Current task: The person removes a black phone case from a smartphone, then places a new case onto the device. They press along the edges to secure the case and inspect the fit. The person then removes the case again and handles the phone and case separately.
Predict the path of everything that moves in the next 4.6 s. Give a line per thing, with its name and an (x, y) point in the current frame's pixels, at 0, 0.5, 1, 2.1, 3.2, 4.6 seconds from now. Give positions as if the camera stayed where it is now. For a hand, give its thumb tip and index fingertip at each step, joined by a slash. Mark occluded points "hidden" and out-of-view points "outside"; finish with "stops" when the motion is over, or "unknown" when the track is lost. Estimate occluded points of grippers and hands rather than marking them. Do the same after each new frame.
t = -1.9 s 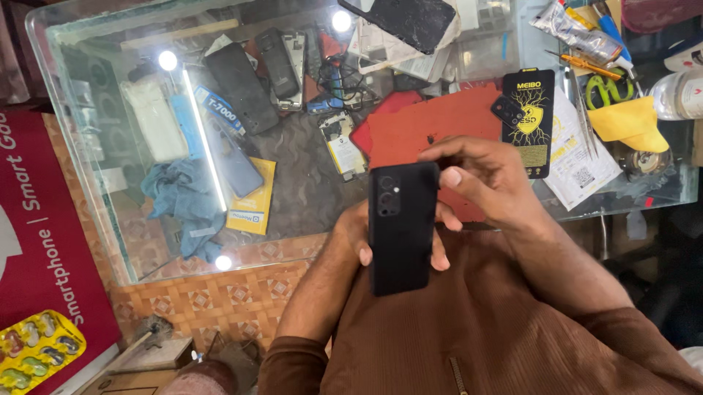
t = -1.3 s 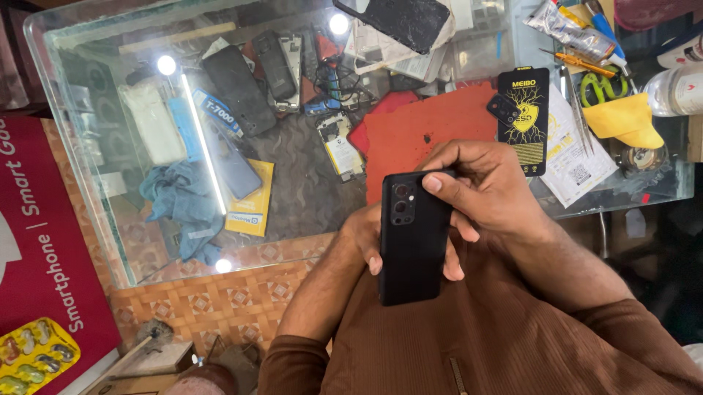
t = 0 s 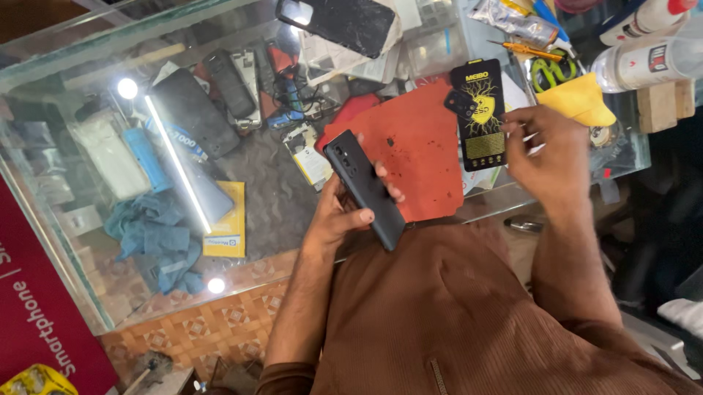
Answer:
black and yellow screen protector pack: (480, 115) (480, 115) (485, 114) (476, 84) (472, 96) (472, 96)
small black camera lens cover: (460, 104) (460, 104) (460, 104) (460, 104) (333, 28) (431, 126)
small black camera lens cover: (343, 159) (335, 151) (339, 149) (345, 148) (336, 173) (346, 175)
left hand: (371, 214)/(360, 139) (362, 199)/(352, 133) (368, 200)/(355, 132) (378, 204)/(356, 135) (361, 225)/(360, 150) (379, 234)/(359, 148)
right hand: (516, 126)/(510, 118) (578, 116)/(573, 109) (493, 160)/(546, 95) (466, 130)/(474, 98) (343, 27)/(343, 12) (389, 245)/(379, 176)

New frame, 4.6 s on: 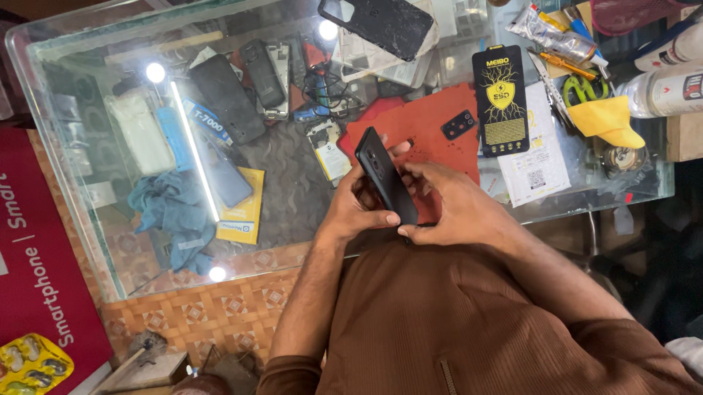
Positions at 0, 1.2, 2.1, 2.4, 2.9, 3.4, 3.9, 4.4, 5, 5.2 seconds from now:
black smartphone: (383, 179) (390, 182) (392, 189) (400, 175) (401, 173) (385, 166) (391, 164) (382, 172) stops
smooth black phone back cover: (388, 178) (400, 176) (427, 156) (437, 137) (440, 139) (480, 102) (465, 115) (473, 126) (474, 116) (490, 102)
cracked black phone back cover: (376, 22) (376, 22) (376, 22) (376, 22) (376, 22) (376, 22) (376, 22) (376, 22) (376, 10) (380, 8)
small black camera lens cover: (373, 157) (387, 154) hidden hidden hidden (428, 122) stops
left hand: (398, 220)/(385, 137) (406, 218)/(394, 146) (390, 213)/(398, 166) (385, 201)/(396, 155) (391, 190)/(390, 156) (376, 177)/(347, 148) (384, 171)/(347, 150) (364, 36)/outside (363, 20)/outside (368, 45)/outside
right hand: (405, 233)/(402, 166) (414, 226)/(414, 161) (445, 202)/(445, 147) (452, 185)/(450, 128) (467, 170)/(437, 128) (521, 140)/(468, 95) (497, 158)/(452, 112) (504, 173)/(468, 112) (503, 167)/(467, 108) (533, 148)/(472, 100)

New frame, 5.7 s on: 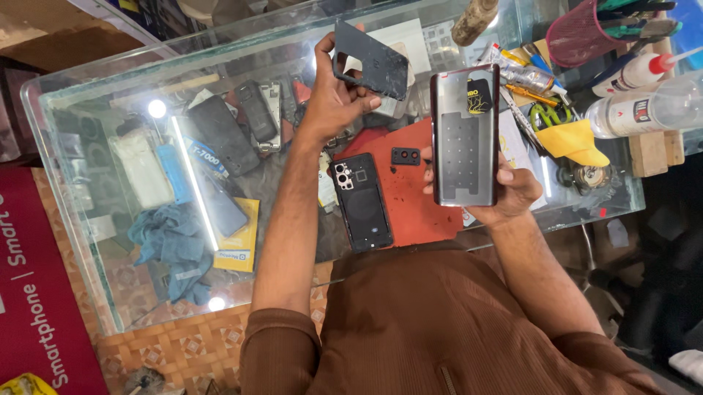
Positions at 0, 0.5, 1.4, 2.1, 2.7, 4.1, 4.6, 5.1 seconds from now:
smooth black phone back cover: (465, 136) (460, 122) (407, 139) (405, 139) (385, 134) (378, 197) (395, 218) (426, 204)
cracked black phone back cover: (370, 61) (384, 104) (397, 138) (398, 139) (380, 136) (373, 198) (390, 219) (424, 204)
left hand: (380, 101)/(343, 33) (384, 130)/(351, 56) (402, 178)/(377, 108) (411, 173)/(391, 111) (371, 130)/(370, 108) (343, 234)/(384, 192) (356, 258)/(374, 226) (394, 256)/(413, 218)
right hand: (506, 175)/(449, 135) (452, 183)/(468, 116) (415, 200)/(416, 150) (417, 202)/(415, 148) (413, 194)/(431, 164) (400, 238)/(393, 235) (403, 235)/(396, 238) (407, 248)/(425, 226)

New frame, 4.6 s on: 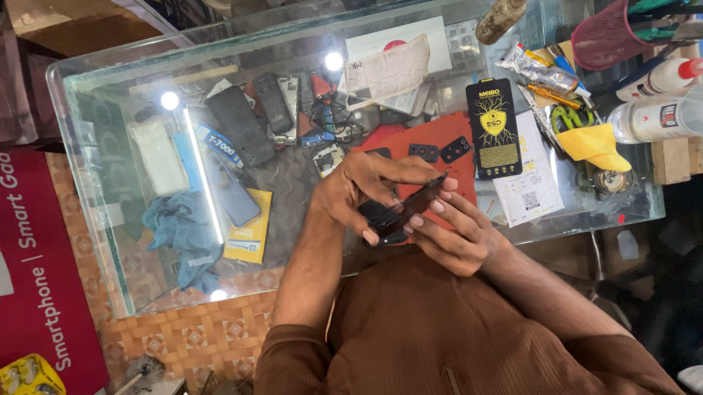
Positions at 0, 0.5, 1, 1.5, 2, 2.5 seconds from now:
smooth black phone back cover: (411, 207) (444, 194) (450, 157) (447, 159) (455, 163) (436, 167)
cracked black phone back cover: (409, 205) (443, 191) (453, 155) (450, 157) (457, 162) (463, 155)
left hand: (371, 244)/(393, 211) (410, 243)/(433, 203) (447, 193)/(465, 155) (457, 191)/(467, 160) (455, 190)/(471, 164) (418, 199)/(346, 132)
right hand: (416, 227)/(410, 229) (421, 239)/(440, 217) (498, 169)/(513, 142) (513, 150)/(505, 155) (507, 156)/(507, 135) (526, 134)/(519, 135)

